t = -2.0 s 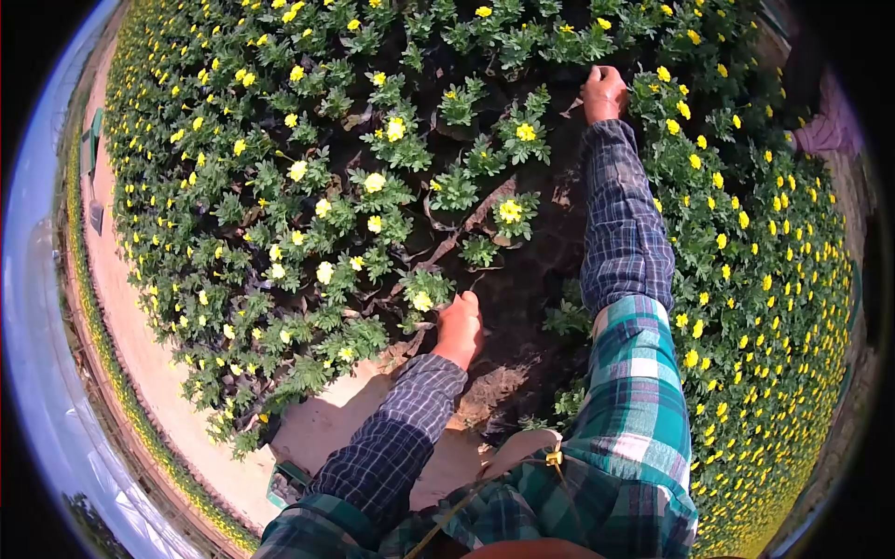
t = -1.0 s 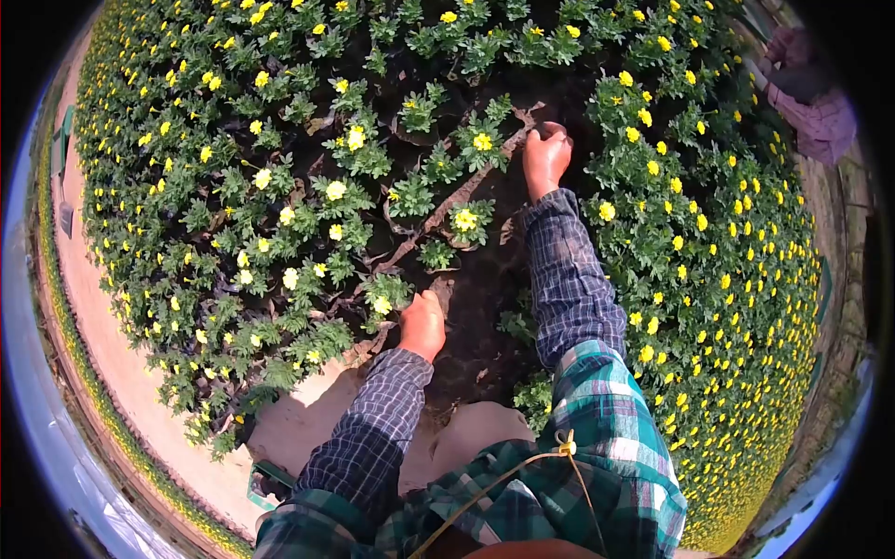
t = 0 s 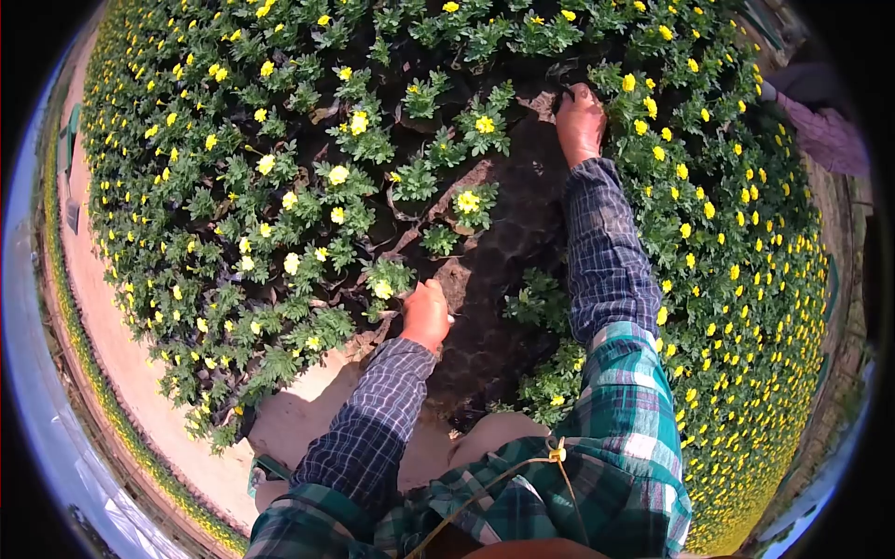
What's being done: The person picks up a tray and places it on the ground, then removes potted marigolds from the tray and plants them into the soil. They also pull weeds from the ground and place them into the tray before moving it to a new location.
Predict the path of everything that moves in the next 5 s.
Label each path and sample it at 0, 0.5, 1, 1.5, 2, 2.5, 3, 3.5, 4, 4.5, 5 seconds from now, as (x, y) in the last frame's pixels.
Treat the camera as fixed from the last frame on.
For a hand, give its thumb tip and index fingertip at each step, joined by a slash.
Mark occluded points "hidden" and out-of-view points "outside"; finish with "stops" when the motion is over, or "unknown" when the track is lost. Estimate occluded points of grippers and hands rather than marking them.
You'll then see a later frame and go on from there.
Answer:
potted marigold with small bud: (590, 84) (582, 90) (536, 134) (504, 181) stops
leafy potted marigold: hidden hidden hidden (619, 139) (576, 109) (553, 122) stops
potted yellow marigold: hidden hidden hidden hidden hidden (627, 104) (603, 71) (593, 94) stops
right hand: (565, 94)/(570, 90) (554, 101)/(567, 84) (515, 177)/(511, 166) (593, 170)/(589, 165) (552, 140)/(551, 140) (588, 120)/(600, 132) (597, 109)/(592, 104) (629, 121)/(642, 122) (630, 104)/(631, 102) (629, 101)/(637, 97) (623, 112)/(624, 109)

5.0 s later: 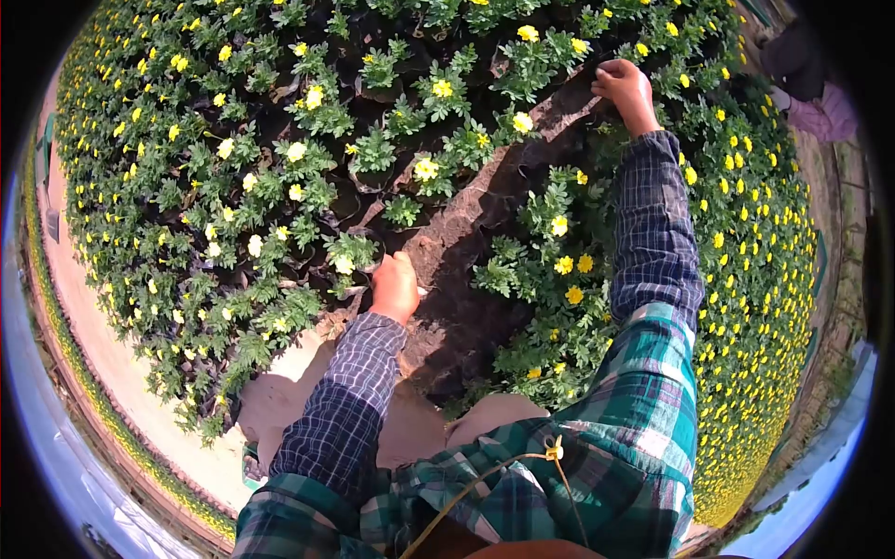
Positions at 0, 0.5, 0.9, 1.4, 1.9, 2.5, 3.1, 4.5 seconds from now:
potted yellow marigold: hidden (618, 113) (586, 82) (583, 94) (583, 94) hidden hidden hidden
leafy potted marigold: hidden hidden hidden hidden hidden hidden (502, 264) (503, 241)
left hand: (415, 287)/(400, 262) (418, 290)/(400, 260) (418, 289)/(399, 263) (416, 288)/(398, 261) (412, 285)/(398, 261) (402, 269)/(399, 259) (411, 284)/(398, 260) (306, 454)/(305, 449)
right hand: (596, 75)/(598, 72) (595, 124)/(594, 123) (566, 88)/(563, 81) (558, 175)/(538, 162) (559, 143)/(557, 124) (493, 236)/(498, 228) (501, 213)/(503, 208) (480, 296)/(478, 284)

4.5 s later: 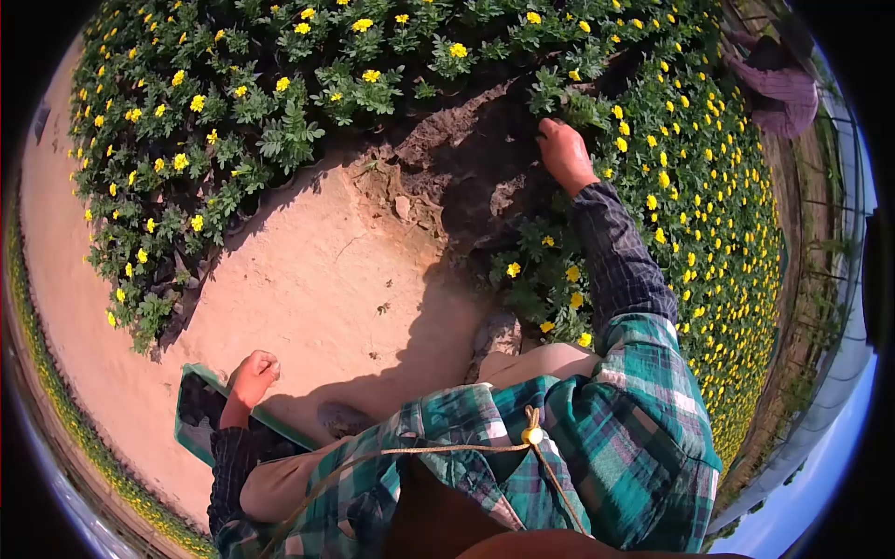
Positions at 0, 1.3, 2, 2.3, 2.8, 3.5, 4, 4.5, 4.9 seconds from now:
empty green mesh tray: hidden hidden (301, 519) (301, 519) (301, 519) (301, 519) (391, 543) (285, 558) (155, 441)
leafy potted marigold: (562, 103) (505, 105) hidden hidden hidden hidden hidden hidden hidden
bunch of potted marigolds: hidden (600, 115) (411, 152) (216, 324) (194, 349) (192, 369) (221, 348) (226, 341) (201, 330)
left hand: (275, 365)/(273, 362) (289, 341)/(288, 338) (306, 307)/(305, 304) (211, 369)/(205, 366) (211, 386)/(194, 384) (299, 509)/(296, 514) (415, 504)/(414, 507) (300, 533)/(302, 536) (185, 452)/(189, 443)
right hand: (542, 141)/(541, 130) (589, 124)/(588, 128) (404, 155)/(388, 144) (213, 324)/(207, 325) (191, 353)/(183, 351) (195, 368)/(179, 370) (223, 346)/(213, 346) (234, 341)/(221, 341) (205, 333)/(196, 335)

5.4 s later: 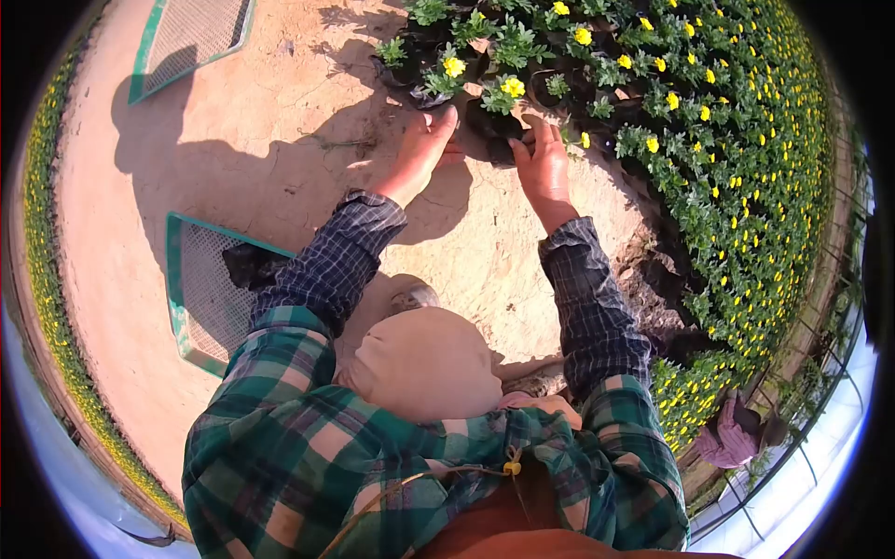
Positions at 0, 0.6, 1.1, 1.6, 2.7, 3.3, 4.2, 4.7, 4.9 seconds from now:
bunch of potted marigolds: (503, 120) (507, 120) (575, 143) stops
leafy potted marigold: hidden hidden (620, 354) (619, 347) (606, 173) stops
potted marigold with small yellow flower: hidden hidden hidden hidden hidden (637, 353) (540, 208) (562, 227) (589, 229)
left hand: (454, 110)/(446, 120) (469, 127)/(478, 123) (494, 150)/(486, 152) (543, 235)/(540, 232) (509, 156)/(517, 163) (539, 213)/(538, 213) (527, 190)/(531, 203) (540, 184)/(547, 206) (543, 197)/(555, 227)
right hand: (514, 142)/(523, 118) (515, 155)/(516, 136) (598, 353)/(607, 354) (603, 351)/(607, 352) (618, 324)/(618, 324) (628, 342)/(625, 346) (600, 269)/(595, 277) (541, 260)/(562, 238) (566, 250)/(575, 245)

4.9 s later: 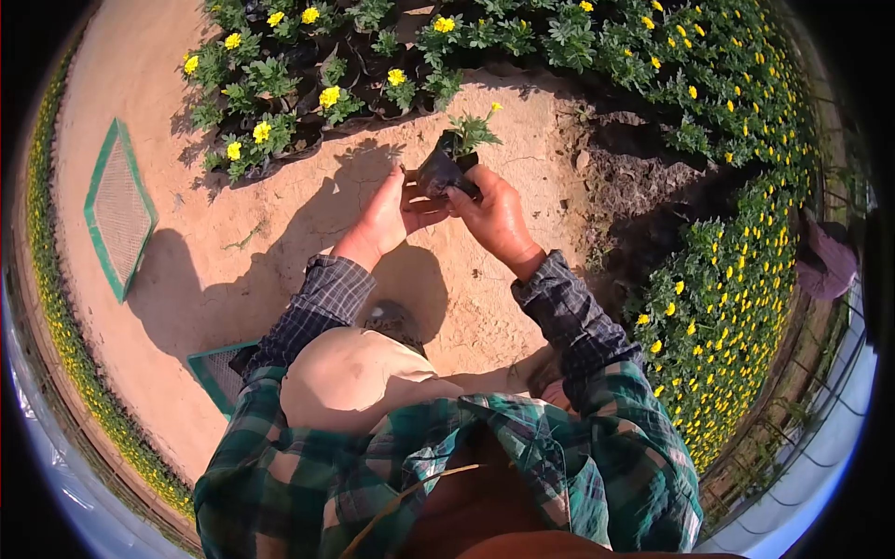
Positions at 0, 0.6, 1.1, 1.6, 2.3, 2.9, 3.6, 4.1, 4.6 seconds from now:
potted marigold with small yellow flower: (454, 154) (503, 89) stops
leafy potted marigold: hidden hidden (676, 232) (608, 117) (594, 107) stops
potted yellow marigold: hidden hidden hidden hidden (691, 226) (643, 121) (646, 110) stops
potted yellow marigold: hidden hidden hidden hidden hidden hidden (699, 223) (679, 155) (674, 139)
left hand: (390, 163)/(427, 178) (413, 179)/(430, 199) (418, 183)/(434, 202) (416, 191)/(430, 209) (417, 191)/(429, 209) (420, 195)/(430, 212) stops
right hand: (452, 191)/(459, 179) (612, 192)/(623, 188) (656, 239)/(659, 244) (612, 132)/(619, 136) (667, 217)/(678, 224) (614, 134)/(623, 129) (677, 209)/(688, 218) (649, 162)/(656, 165) (671, 216)/(676, 225)

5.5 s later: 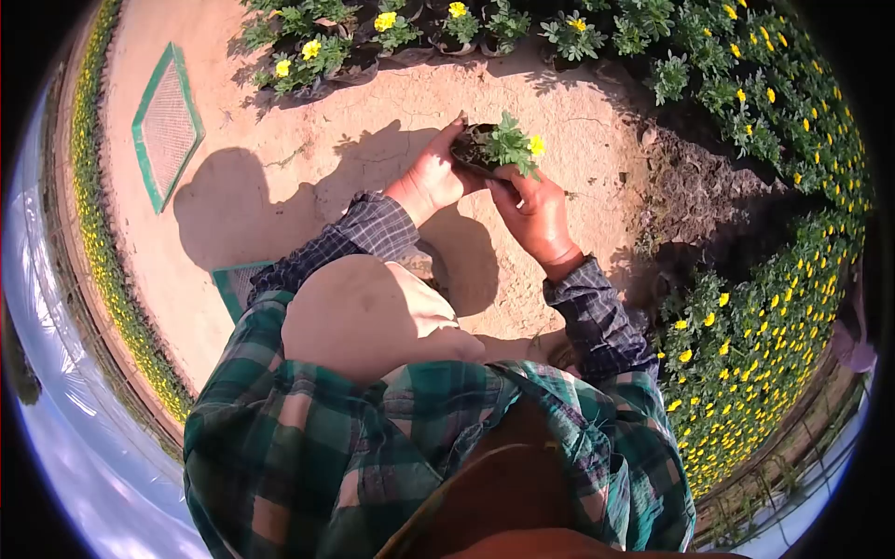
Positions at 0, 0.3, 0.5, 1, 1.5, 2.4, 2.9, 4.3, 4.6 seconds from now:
potted yellow marigold: (492, 148) (484, 133) (483, 136) (477, 133) (474, 123) (481, 145) (482, 142) (272, 130) (288, 139)
potted marigold with large yellow flower: hidden hidden hidden hidden hidden (689, 289) (687, 293) (381, 87) (352, 97)
left hand: (459, 116)/(498, 126) (436, 105)/(469, 113) (441, 104)/(469, 114) (429, 102)/(459, 108) (432, 104)/(466, 109) (448, 112)/(474, 118) (463, 109)/(489, 116) (274, 138)/(274, 138) (294, 146)/(295, 150)
right hand: (496, 183)/(503, 176) (502, 161)/(509, 160) (479, 163)/(492, 156) (492, 159)/(498, 161) (477, 164)/(485, 157) (578, 211)/(583, 207) (654, 305)/(672, 305) (360, 125)/(359, 120) (398, 157)/(385, 136)

